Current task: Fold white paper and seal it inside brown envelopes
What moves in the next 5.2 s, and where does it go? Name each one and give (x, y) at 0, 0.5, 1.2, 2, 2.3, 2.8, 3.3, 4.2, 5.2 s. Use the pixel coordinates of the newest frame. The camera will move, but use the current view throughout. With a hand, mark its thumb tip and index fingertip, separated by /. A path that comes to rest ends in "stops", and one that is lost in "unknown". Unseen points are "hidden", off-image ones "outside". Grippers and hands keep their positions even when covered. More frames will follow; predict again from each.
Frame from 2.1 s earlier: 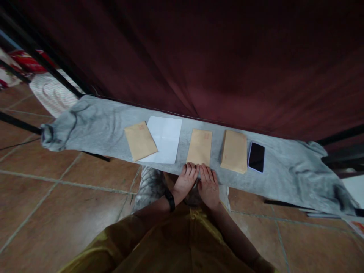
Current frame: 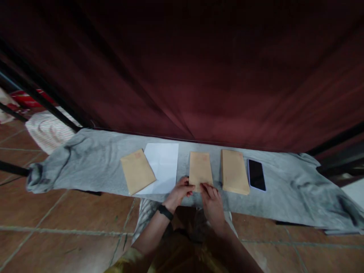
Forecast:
brown envelope: (201, 171) (199, 166) (200, 167) (202, 164) (212, 165) (218, 169) (235, 169) stops
left hand: (197, 187)/(193, 184) (197, 183)/(194, 177) (196, 184)/(193, 182) (201, 179)/(199, 178) (202, 178)/(201, 179) (215, 187)/(213, 178) (229, 181)/(226, 172) (226, 187)/(228, 180) (227, 165)/(224, 163)
right hand: (205, 196)/(199, 185) (211, 190)/(213, 179) (208, 186)/(209, 187) (207, 189)/(202, 180) (219, 180)/(215, 179) (230, 189)/(229, 188) (249, 187)/(248, 183) (245, 187)/(245, 183) (240, 164)/(239, 162)

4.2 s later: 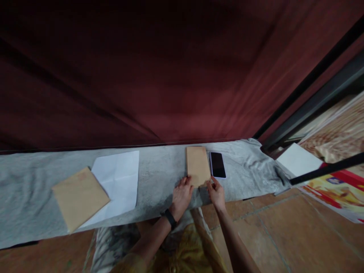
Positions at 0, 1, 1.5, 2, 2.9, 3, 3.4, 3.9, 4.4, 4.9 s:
brown envelope: (80, 199) (80, 199) (80, 199) (80, 199) (84, 198) (84, 198) (78, 198) (77, 198) (70, 194) (69, 193)
white sheet of paper: (116, 184) (116, 184) (116, 184) (116, 184) (116, 184) (116, 184) (116, 184) (114, 184) (141, 197) (141, 192)
left hand: (191, 187)/(194, 179) (190, 164)/(188, 162) unknown
right hand: (208, 181)/(209, 177) (203, 160)/(203, 158) (202, 164)/(199, 162) (201, 163)/(202, 155) (157, 206)/(157, 193) (157, 206)/(157, 193) (152, 204)/(151, 192) (126, 213)/(114, 208) (173, 214)/(155, 209) (173, 216)/(157, 207)

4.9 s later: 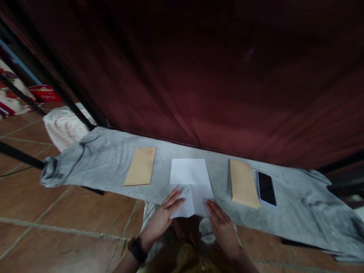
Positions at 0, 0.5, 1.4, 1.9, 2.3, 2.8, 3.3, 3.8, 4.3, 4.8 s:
white sheet of paper: (191, 185) (200, 183) (198, 184) (199, 177) (199, 173) (198, 173) (197, 175) (198, 178) (199, 173) (200, 168)
left hand: (168, 217)/(186, 200) (171, 205)/(189, 197) (178, 205)/(188, 196) (185, 185)/(187, 185) (186, 173)/(184, 179) (183, 174)/(180, 177) (187, 185)/(188, 180) (185, 186)/(187, 184) (186, 174)/(185, 176) (186, 167)/(181, 173)
right hand: (218, 220)/(205, 204) (220, 218)/(210, 204) (217, 208)/(209, 198) (214, 188)/(214, 185) (215, 180)/(219, 175) (214, 179)/(218, 173) unknown

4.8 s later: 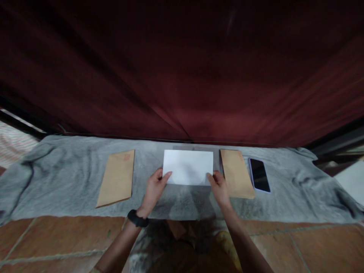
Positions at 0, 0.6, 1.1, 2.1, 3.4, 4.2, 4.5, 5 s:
white sheet of paper: (188, 168) (188, 176) (181, 183) (182, 188) (185, 173) stops
left hand: (170, 172)/(166, 179) (172, 167)/(169, 163) (170, 180)/(166, 175) (158, 216)/(170, 198) (167, 174)/(165, 179) (167, 173)/(164, 177) stops
right hand: (208, 173)/(208, 177) (211, 161)/(210, 162) (212, 196)/(203, 182) (205, 209)/(195, 204) (201, 172)/(205, 174) (206, 178)/(206, 178) stops

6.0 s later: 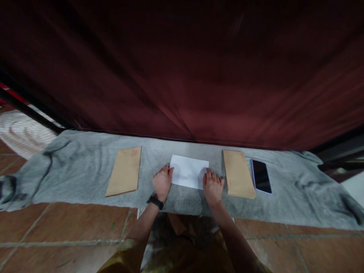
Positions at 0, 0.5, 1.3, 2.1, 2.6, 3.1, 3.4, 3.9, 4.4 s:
left hand: (172, 169)/(169, 172) (182, 175)/(185, 166) (186, 189)/(181, 175) (183, 184)/(178, 172) (174, 179)/(166, 167) (171, 172)/(172, 159) (170, 176)/(172, 165) (183, 186)/(190, 173) (187, 197)/(187, 180)
right hand: (207, 176)/(208, 170) (207, 177)/(208, 170) (207, 177)/(208, 171) (208, 177)/(210, 170) (206, 177)/(208, 171) (208, 185)/(212, 173) (189, 187)/(186, 178) (188, 185)/(186, 175) (188, 187)/(188, 175)

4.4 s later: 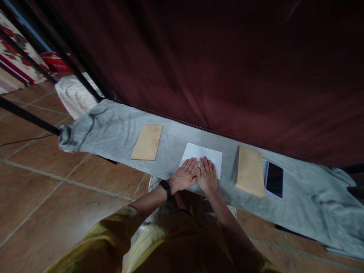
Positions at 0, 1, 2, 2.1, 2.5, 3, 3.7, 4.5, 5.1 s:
left hand: (197, 178)/(199, 164) (196, 180)/(198, 164) (191, 175)/(192, 160) (194, 168)/(195, 156) (197, 158)/(194, 147) (189, 160)/(188, 150) (186, 181)/(200, 167) (188, 176)/(196, 171) (192, 164)/(191, 165)
right hand: (199, 169)/(200, 160) (216, 176)/(222, 167) (211, 160)/(215, 152) (211, 160)/(215, 152) (211, 160)/(215, 152) (213, 155)/(212, 149) (216, 168)/(213, 170) (219, 188)/(211, 177) (217, 173)/(215, 175)

